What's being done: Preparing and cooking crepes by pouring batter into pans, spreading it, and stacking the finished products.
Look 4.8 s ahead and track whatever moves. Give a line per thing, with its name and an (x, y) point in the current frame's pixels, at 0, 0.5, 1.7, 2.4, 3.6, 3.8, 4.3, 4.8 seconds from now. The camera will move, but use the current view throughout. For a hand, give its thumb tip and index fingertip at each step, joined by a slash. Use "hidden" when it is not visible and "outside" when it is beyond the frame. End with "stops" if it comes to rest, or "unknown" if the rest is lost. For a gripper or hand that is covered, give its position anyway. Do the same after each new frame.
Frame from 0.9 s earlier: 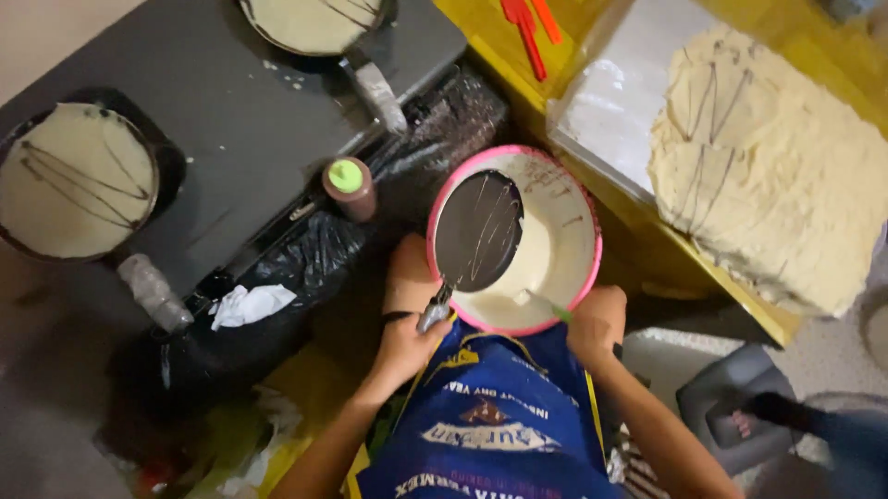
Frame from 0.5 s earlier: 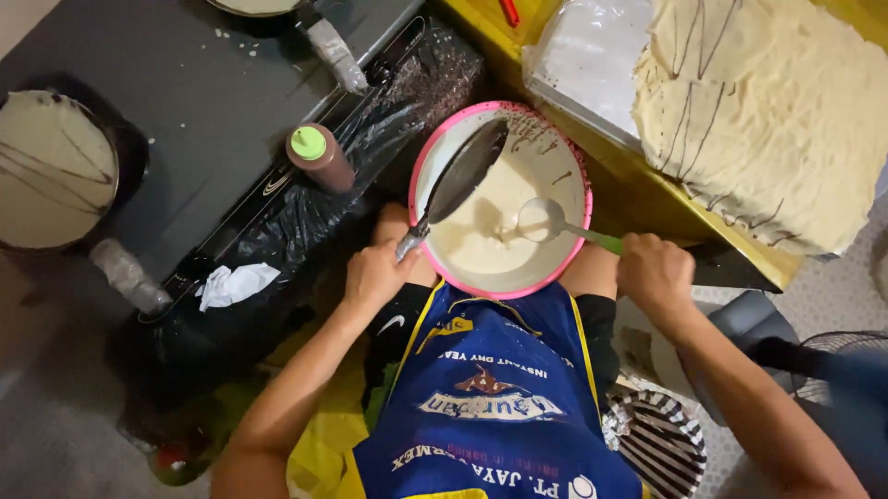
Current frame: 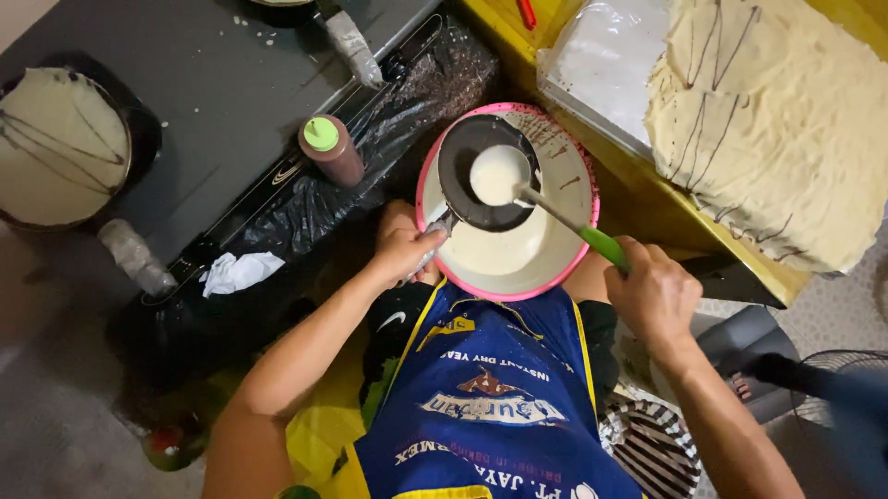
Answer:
small black frying pan with wrapped handle: (487, 173) (468, 160) (526, 195) (492, 193) (449, 80) outside outside outside
small black frying pan with wrapped handle: (284, 4) (284, 4) (284, 4) (284, 4) outside outside (620, 82) (739, 50)
metal ladle with green handle: (549, 209) (559, 160) (597, 201) (564, 256) (539, 276) stops
thin crepe with chocolate stripes: outside outside outside outside outside outside (615, 86) (649, 69)
left hand: (444, 229)/(433, 258) (424, 227)/(426, 264) (467, 266)/(452, 282) (434, 262)/(411, 260) (418, 189)/(419, 221) (358, 65)/(375, 95) (308, 14)/(343, 24) (430, 228)/(470, 249)
right hand: (622, 271)/(624, 240) (616, 234)/(625, 199) (631, 278)/(647, 253) (596, 297)/(605, 286) outside outside (659, 215)/(626, 189) (732, 165)/(764, 132)

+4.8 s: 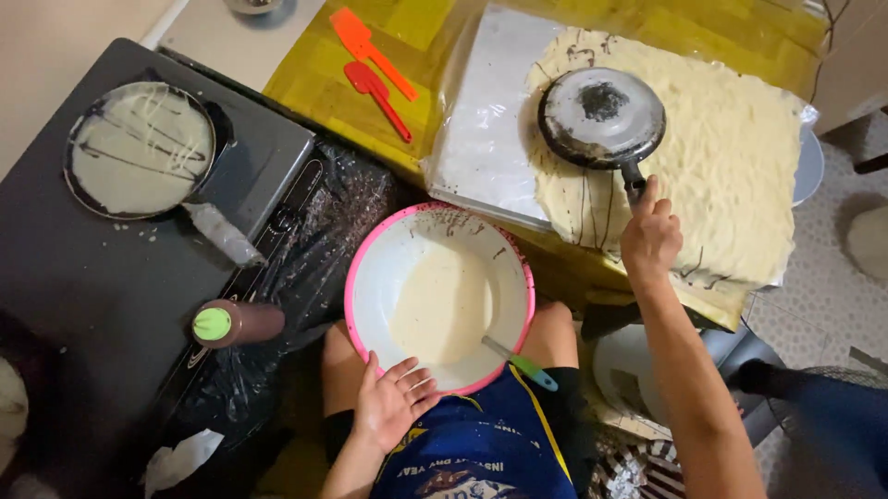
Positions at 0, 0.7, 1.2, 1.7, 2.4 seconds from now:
small black frying pan with wrapped handle: (602, 118) (587, 91) (463, 90) (423, 27) (563, 13)
thin crepe with chocolate stripes: (521, 164) (559, 126) (559, 126) (559, 126) (540, 123)
left hand: (369, 354)/(414, 362) (444, 385)/(427, 391) (460, 313)/(448, 310) (495, 158)/(485, 179) (522, 115)/(516, 94)
right hand: (642, 212)/(658, 178) (655, 171)/(652, 139) (539, 195)/(547, 167) (532, 137)/(526, 166) (562, 109)/(564, 99)

